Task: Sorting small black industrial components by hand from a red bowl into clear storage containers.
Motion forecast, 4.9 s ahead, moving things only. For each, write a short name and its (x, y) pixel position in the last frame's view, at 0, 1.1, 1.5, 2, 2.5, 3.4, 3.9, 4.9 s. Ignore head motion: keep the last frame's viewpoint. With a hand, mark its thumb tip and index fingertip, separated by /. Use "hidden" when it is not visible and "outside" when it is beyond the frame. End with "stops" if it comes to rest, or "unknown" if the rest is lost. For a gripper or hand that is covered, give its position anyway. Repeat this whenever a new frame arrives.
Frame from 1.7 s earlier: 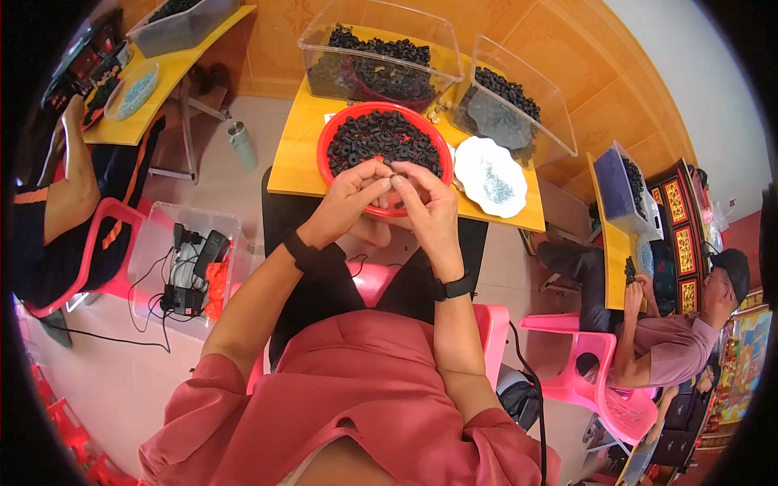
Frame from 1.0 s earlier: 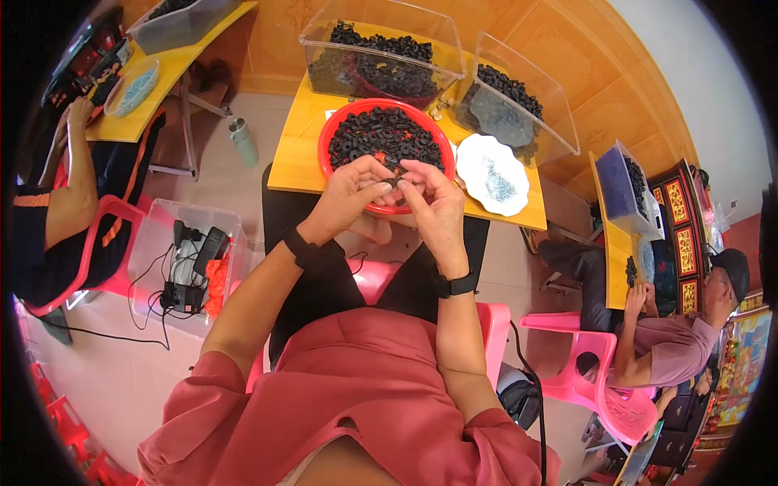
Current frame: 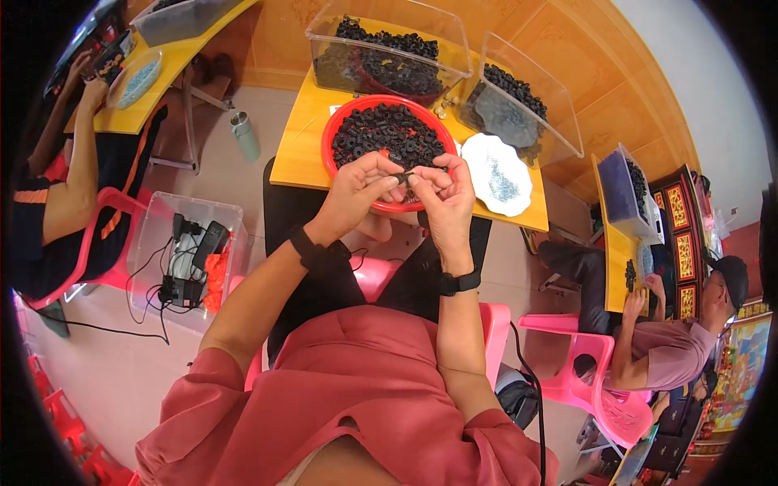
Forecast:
small black plastic component: (404, 177) (397, 177) (398, 174) (393, 168) (389, 167) (399, 175) (408, 185) (410, 186)
left hand: (395, 180)/(399, 174) (390, 182)/(395, 177) (393, 181)/(404, 164) (388, 174)/(399, 155) (382, 164)/(392, 151) (390, 175)/(395, 166) (402, 187)/(407, 181) (406, 188)/(410, 180)
right hand: (417, 178)/(435, 161) (406, 179)/(423, 169) (416, 174)/(437, 168) (408, 177)/(421, 167) (398, 179)/(410, 168) (407, 183)/(419, 167) (415, 192)/(425, 164) (420, 191)/(419, 184)

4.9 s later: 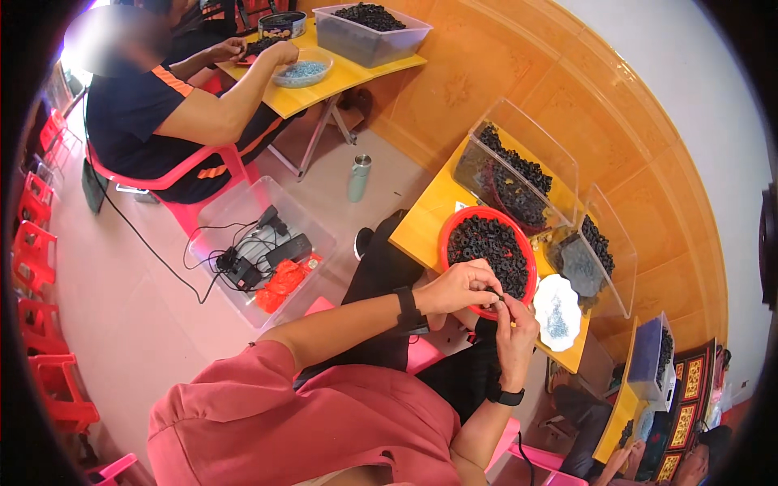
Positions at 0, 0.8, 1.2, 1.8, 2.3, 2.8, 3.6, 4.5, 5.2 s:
left hand: (492, 295)/(497, 290) (484, 289)/(488, 284) (482, 287)/(484, 287) (483, 292)/(469, 293) (486, 297)/(477, 299) (485, 299)/(477, 298) (488, 296)/(481, 297) (486, 292)/(479, 297) (487, 288)/(490, 290)
right hand: (503, 303)/(503, 296) (494, 300)/(494, 294) (493, 300)/(492, 297) (492, 303)/(485, 299) (496, 305)/(486, 304) (495, 308)/(485, 308) (496, 305)/(488, 310) (499, 304)/(495, 298) (506, 303)/(509, 294)

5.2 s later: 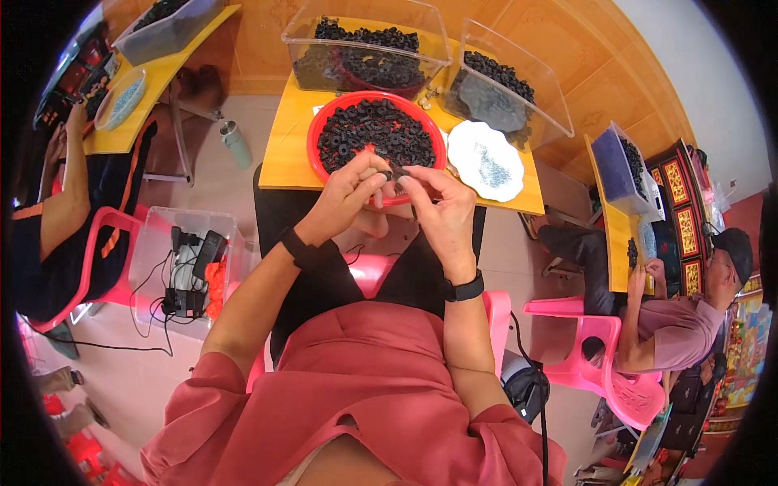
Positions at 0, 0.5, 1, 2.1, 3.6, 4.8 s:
small black plastic component: (394, 174) (393, 177) (393, 183) (372, 190) (357, 191) (376, 203)
left hand: (382, 177)/(387, 176) (381, 178)/(389, 175) (383, 184)/(390, 182) (363, 192)/(372, 185) (345, 182)/(360, 183) (371, 208)/(370, 198)
right hand: (410, 181)/(410, 170) (405, 181)/(403, 174) (405, 185)/(404, 179) (388, 183)/(387, 176) (358, 205)/(362, 175) (396, 210)/(393, 200)

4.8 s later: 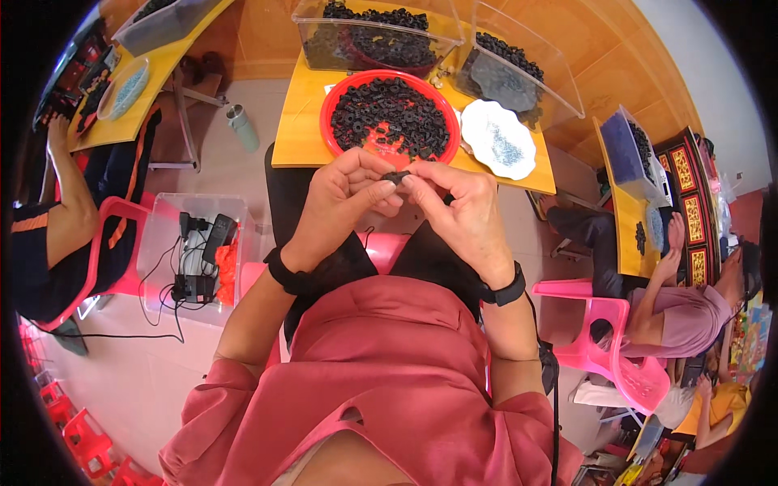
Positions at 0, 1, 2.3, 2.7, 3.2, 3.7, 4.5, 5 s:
right hand: (416, 184)/(412, 174) (413, 187)/(412, 174) (400, 182)/(393, 177) (402, 183)/(398, 178) (396, 191)/(397, 166) (390, 191)/(397, 167) stops

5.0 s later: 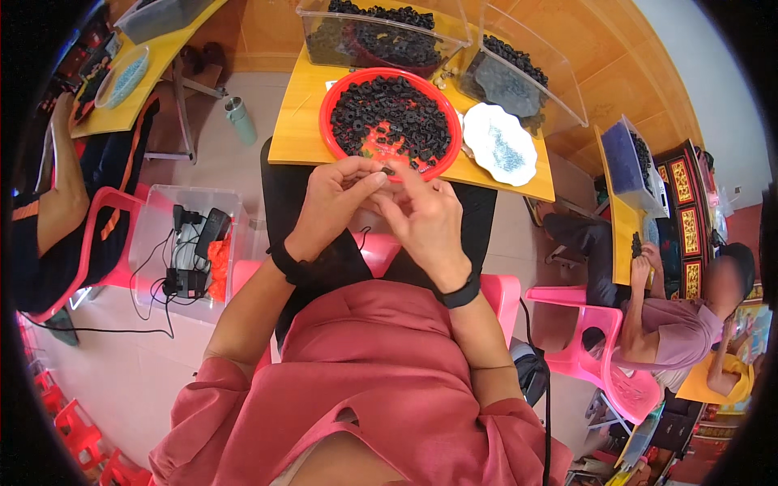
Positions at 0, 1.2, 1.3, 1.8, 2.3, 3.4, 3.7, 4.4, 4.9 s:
small black plastic component: (388, 171) (401, 186) (400, 185) (402, 184) (395, 177) (395, 186) (393, 185) (397, 188) (392, 183)
left hand: (382, 180)/(387, 173) (395, 193)/(402, 184) (395, 193)/(402, 184) (396, 192)/(403, 183) (387, 182)/(394, 171) (388, 193)/(394, 181) (390, 191)/(397, 178) (389, 193)/(392, 186) (385, 188)/(389, 179)
right hand: (386, 196)/(393, 169) (414, 176)/(416, 214) (413, 175)/(414, 215) (413, 179)/(402, 208) (404, 181)/(406, 202) (406, 192)/(404, 186) stops

